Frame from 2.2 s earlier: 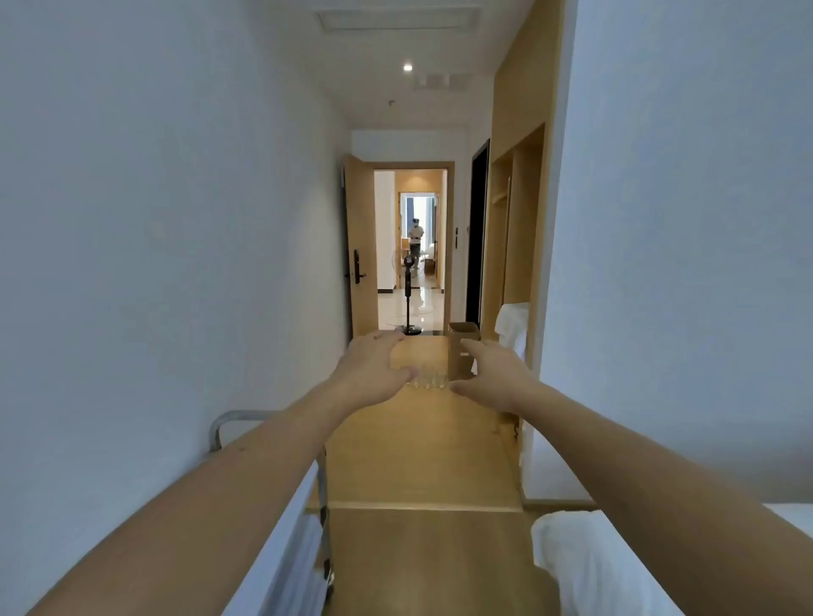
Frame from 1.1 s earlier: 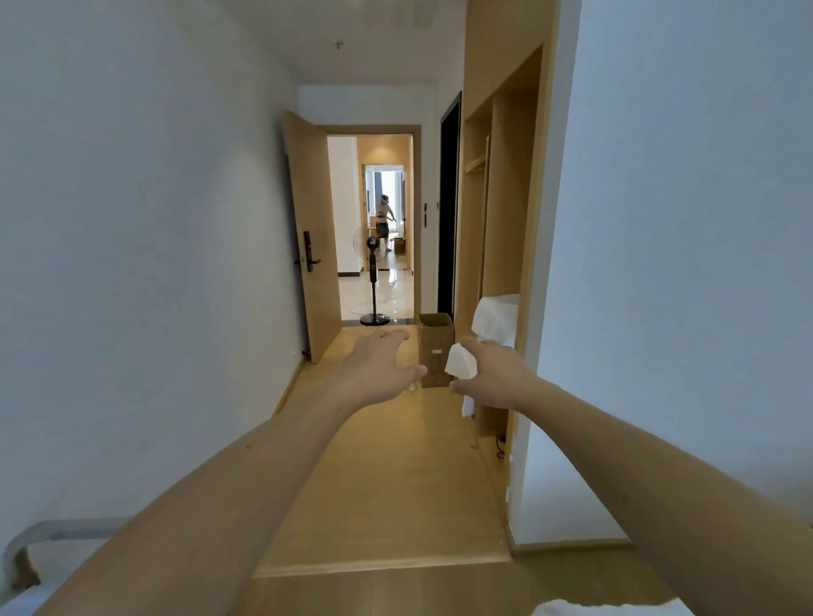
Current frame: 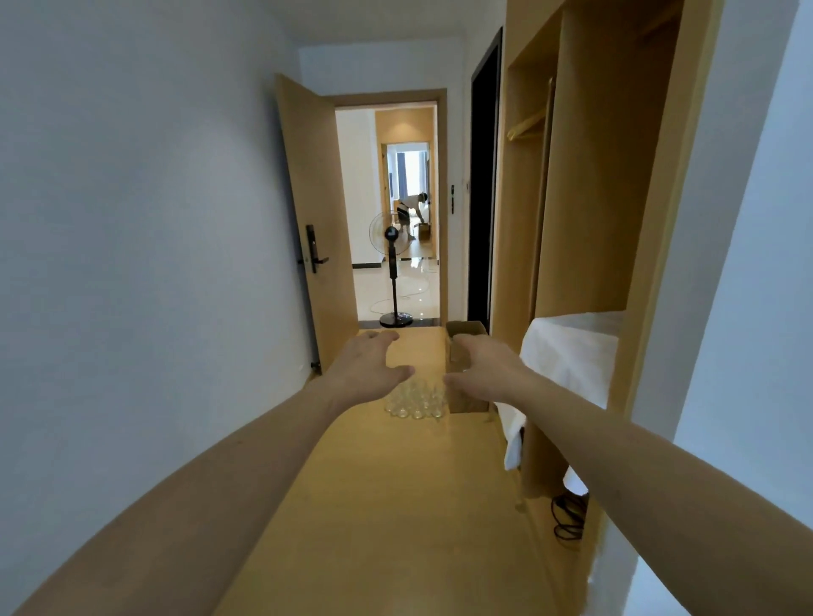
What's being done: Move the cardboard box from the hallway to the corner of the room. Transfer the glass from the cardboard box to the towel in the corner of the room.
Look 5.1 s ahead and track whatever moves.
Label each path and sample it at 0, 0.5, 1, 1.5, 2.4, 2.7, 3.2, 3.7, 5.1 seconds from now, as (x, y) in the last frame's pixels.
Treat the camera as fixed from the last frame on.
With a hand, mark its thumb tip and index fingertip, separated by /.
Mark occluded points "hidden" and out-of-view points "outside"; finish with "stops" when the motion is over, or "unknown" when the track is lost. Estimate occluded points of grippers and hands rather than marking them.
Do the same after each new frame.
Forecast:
left hand: (413, 364)/(395, 331) (432, 325)/(418, 304) (422, 286)/(414, 271) (413, 287)/(408, 278) (445, 254)/(439, 247) (473, 263)/(471, 257) (503, 283)/(507, 281) (511, 319)/(513, 320) (508, 363)/(506, 367)
right hand: (440, 380)/(452, 341) (448, 337)/(456, 312) (436, 298)/(446, 282) (426, 296)/(436, 287) (456, 263)/(463, 256) (477, 277)/(488, 272) (508, 292)/(525, 292) (514, 330)/(528, 337) (516, 374)/(518, 377)

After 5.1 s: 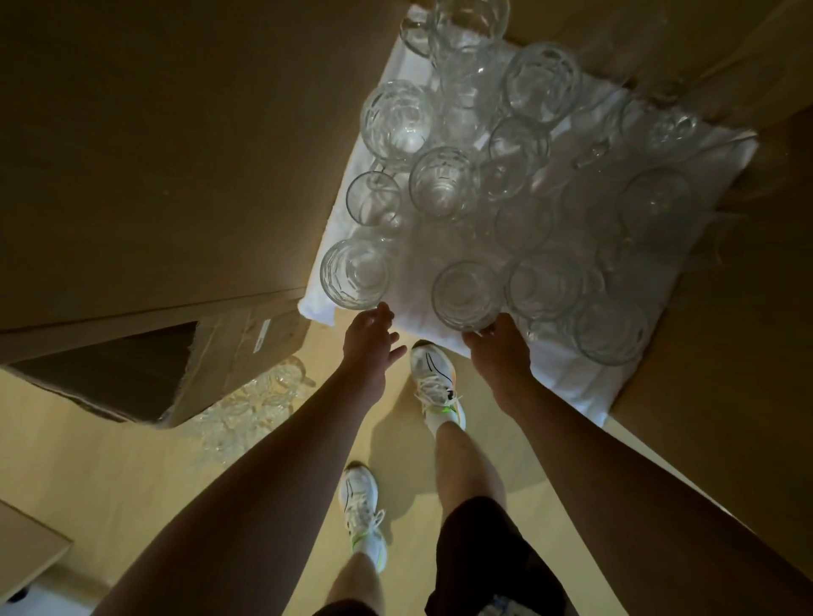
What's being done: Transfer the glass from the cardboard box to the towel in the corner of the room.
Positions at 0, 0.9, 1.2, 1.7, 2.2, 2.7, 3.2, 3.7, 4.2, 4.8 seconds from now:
dimpled glass mug: (357, 271) (277, 460) hidden hidden hidden hidden hidden hidden hidden hidden
dimpled glass mug: (466, 295) (518, 462) hidden hidden hidden hidden hidden hidden hidden hidden
left hand: (389, 306)/(391, 312) (271, 490)/(270, 565) unknown
right hand: (466, 331)/(477, 332) (505, 579)/(506, 609) unknown

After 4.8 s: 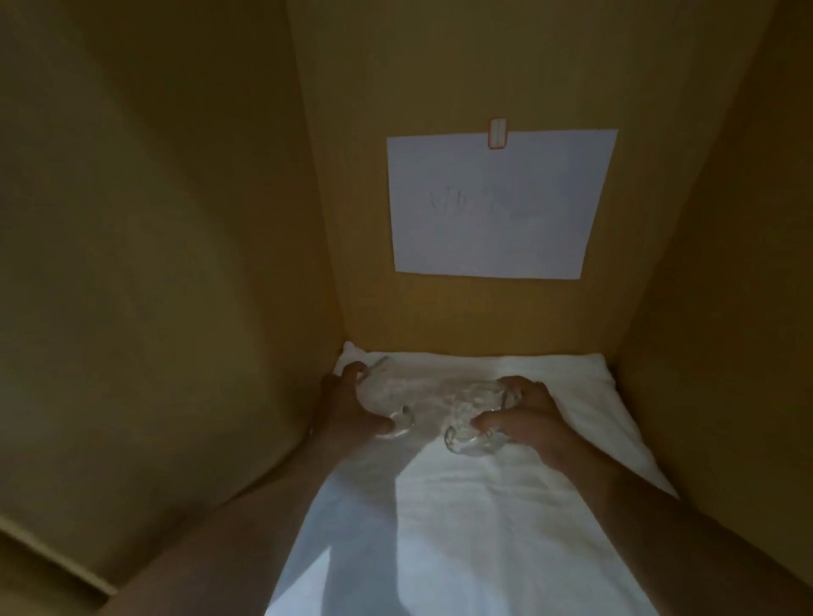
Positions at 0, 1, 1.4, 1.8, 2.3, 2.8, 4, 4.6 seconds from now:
dimpled glass mug: (385, 394) (382, 369) (377, 360) (372, 352) stops
dimpled glass mug: (483, 414) (426, 367) stops
left hand: (403, 428)/(375, 372) (392, 357)/(382, 325) (401, 354)/(384, 312) (405, 394)/(393, 345) outside/(344, 577) outside outside (104, 582)/(94, 553)
right hand: (470, 426)/(491, 386) (418, 367)/(422, 323) (409, 378)/(426, 323) (429, 423)/(447, 358) outside/(429, 556) outside outside/(127, 598) (173, 566)/(210, 525)

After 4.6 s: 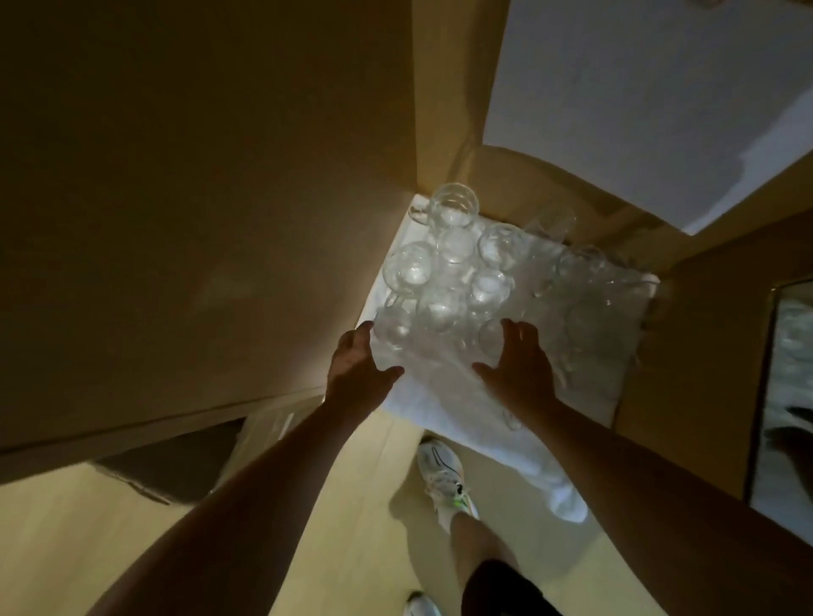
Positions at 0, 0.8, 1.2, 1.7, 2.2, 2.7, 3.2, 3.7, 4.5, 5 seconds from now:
tall smooth glass tumbler: (395, 323) (394, 331) (385, 330) hidden hidden hidden hidden hidden outside hidden
tall smooth glass tumbler: (494, 339) (495, 338) (541, 341) hidden hidden hidden hidden hidden outside hidden
left hand: (402, 369)/(369, 323) (413, 360)/(389, 315) (403, 413)/(366, 319) unknown
right hand: (473, 363)/(507, 320) (487, 362)/(506, 319) (496, 401)/(576, 332) unknown

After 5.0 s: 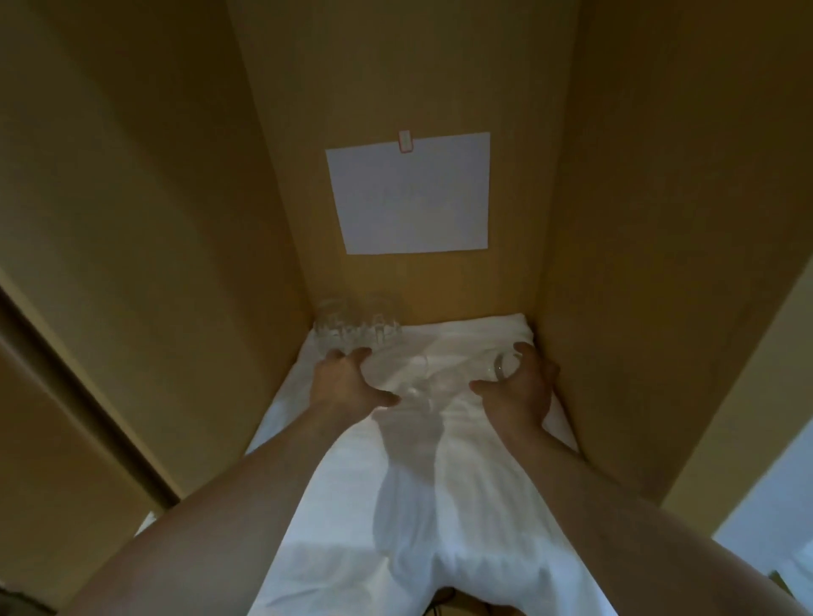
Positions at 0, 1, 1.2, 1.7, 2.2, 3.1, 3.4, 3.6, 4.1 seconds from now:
tall smooth glass tumbler: (391, 377) (427, 307) (423, 307) stops
tall smooth glass tumbler: (495, 367) (460, 309) stops
left hand: (404, 400)/(370, 351) (421, 327)/(432, 286) (421, 324)/(433, 286) (422, 315)/(424, 273) (399, 390)/(392, 327) outside/(24, 561) outside outside outside/(27, 571)
right hand: (469, 382)/(514, 346) (444, 320)/(457, 283) (444, 320)/(457, 282) (441, 325)/(464, 284) (413, 392)/(439, 337) outside/(98, 569) outside/(18, 555) outside/(28, 562) outside/(138, 573)

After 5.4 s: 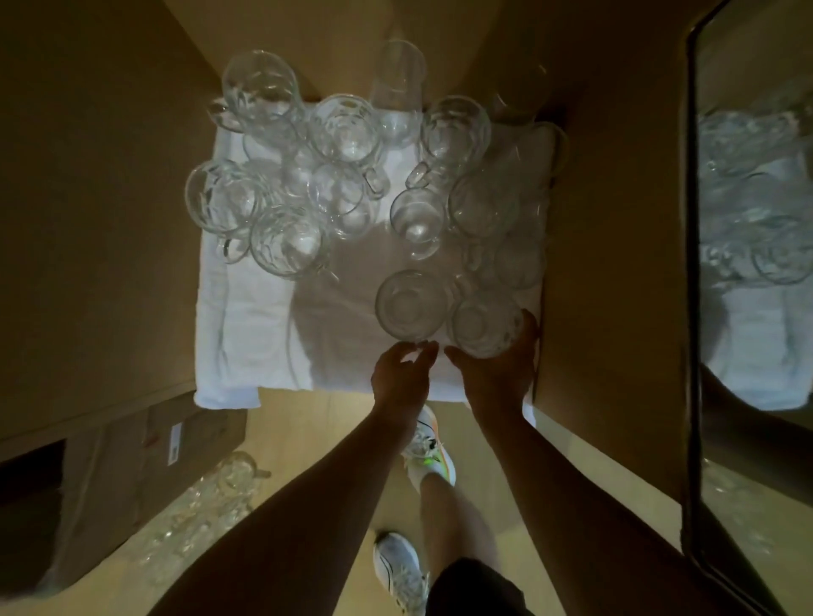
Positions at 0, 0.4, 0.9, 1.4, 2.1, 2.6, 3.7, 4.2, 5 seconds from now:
dimpled glass mug: (413, 305) (371, 328) (87, 480) hidden hidden hidden hidden hidden hidden
dimpled glass mug: (485, 324) (488, 347) outside hidden hidden hidden hidden hidden hidden
left hand: (436, 340)/(429, 344) (382, 380)/(384, 374) outside unknown
right hand: (440, 350)/(513, 315) (441, 378)/(518, 348) outside/(545, 591) unknown

